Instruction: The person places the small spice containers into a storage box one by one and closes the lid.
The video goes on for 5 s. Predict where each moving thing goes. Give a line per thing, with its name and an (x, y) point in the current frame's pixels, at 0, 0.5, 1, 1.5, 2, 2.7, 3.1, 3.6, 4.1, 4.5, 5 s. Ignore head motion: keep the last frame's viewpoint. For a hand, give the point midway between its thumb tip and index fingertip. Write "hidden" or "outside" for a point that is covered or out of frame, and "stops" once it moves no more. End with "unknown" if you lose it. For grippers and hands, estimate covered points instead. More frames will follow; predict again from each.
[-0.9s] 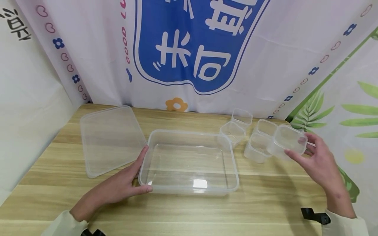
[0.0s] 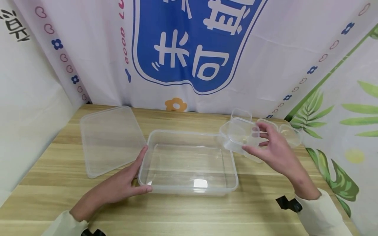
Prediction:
small clear plastic container: (241, 136) (215, 138) (197, 142) (179, 144) (169, 148) (161, 147) stops
right hand: (243, 135) (215, 134) (197, 139) (179, 143) (170, 148) (162, 147) (161, 146) (161, 143) (164, 142) (180, 135) (221, 128)

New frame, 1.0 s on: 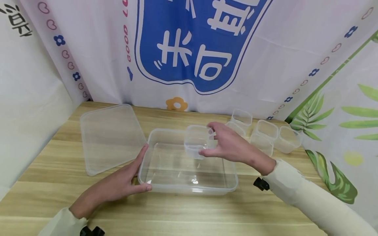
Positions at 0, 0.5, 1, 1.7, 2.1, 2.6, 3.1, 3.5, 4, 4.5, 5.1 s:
small clear plastic container: (198, 142) (180, 144) (170, 147) (162, 146) stops
right hand: (198, 139) (180, 142) (171, 147) (163, 146) (162, 145) (162, 142) (165, 141) (181, 134) (223, 128) (252, 137) (262, 143)

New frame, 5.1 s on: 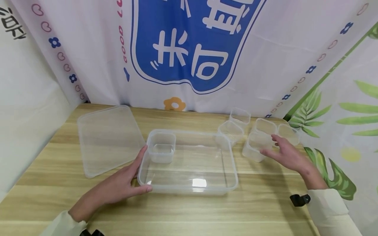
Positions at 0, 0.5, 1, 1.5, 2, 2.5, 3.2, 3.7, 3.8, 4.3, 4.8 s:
small clear plastic container: (257, 147) (257, 147) (258, 146) (257, 146) (258, 147) (261, 145) (259, 139) (253, 136) (250, 136) (232, 140) (208, 149)
right hand: (260, 142) (260, 143) (259, 144) (259, 145) (260, 145) (264, 142) (263, 138) (256, 136) (254, 136) (236, 141) (211, 148)

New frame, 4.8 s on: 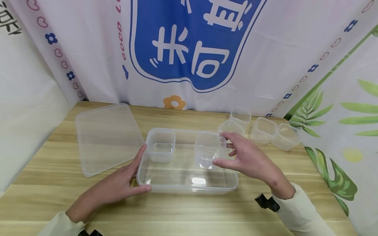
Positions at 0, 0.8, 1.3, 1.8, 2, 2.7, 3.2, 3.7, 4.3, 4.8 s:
small clear plastic container: (209, 149) (184, 163) (171, 168) (163, 170) (162, 170) (157, 171) stops
right hand: (211, 148) (186, 162) (172, 164) (164, 166) (164, 166) (162, 165) (164, 163) (170, 160) (195, 144) (228, 129)

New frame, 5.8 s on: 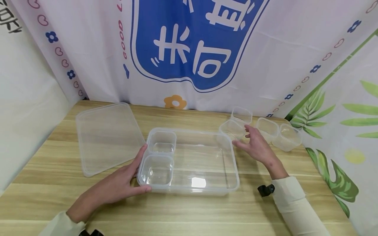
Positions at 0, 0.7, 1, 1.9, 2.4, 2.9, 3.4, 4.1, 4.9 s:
small clear plastic container: (232, 132) (232, 133) (233, 132) (240, 129) (242, 125) (239, 122) (230, 125) (211, 134) (199, 143)
right hand: (233, 132) (233, 132) (233, 133) (241, 127) (244, 124) (242, 122) (232, 124) (214, 133) (202, 141)

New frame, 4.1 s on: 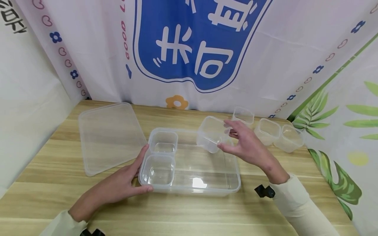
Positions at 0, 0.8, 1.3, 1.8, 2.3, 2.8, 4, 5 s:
small clear plastic container: (213, 134) (201, 143) (196, 146) (193, 149) (191, 149) stops
right hand: (215, 133) (204, 141) (198, 144) (196, 147) (194, 146) (194, 145) (194, 144) (223, 125)

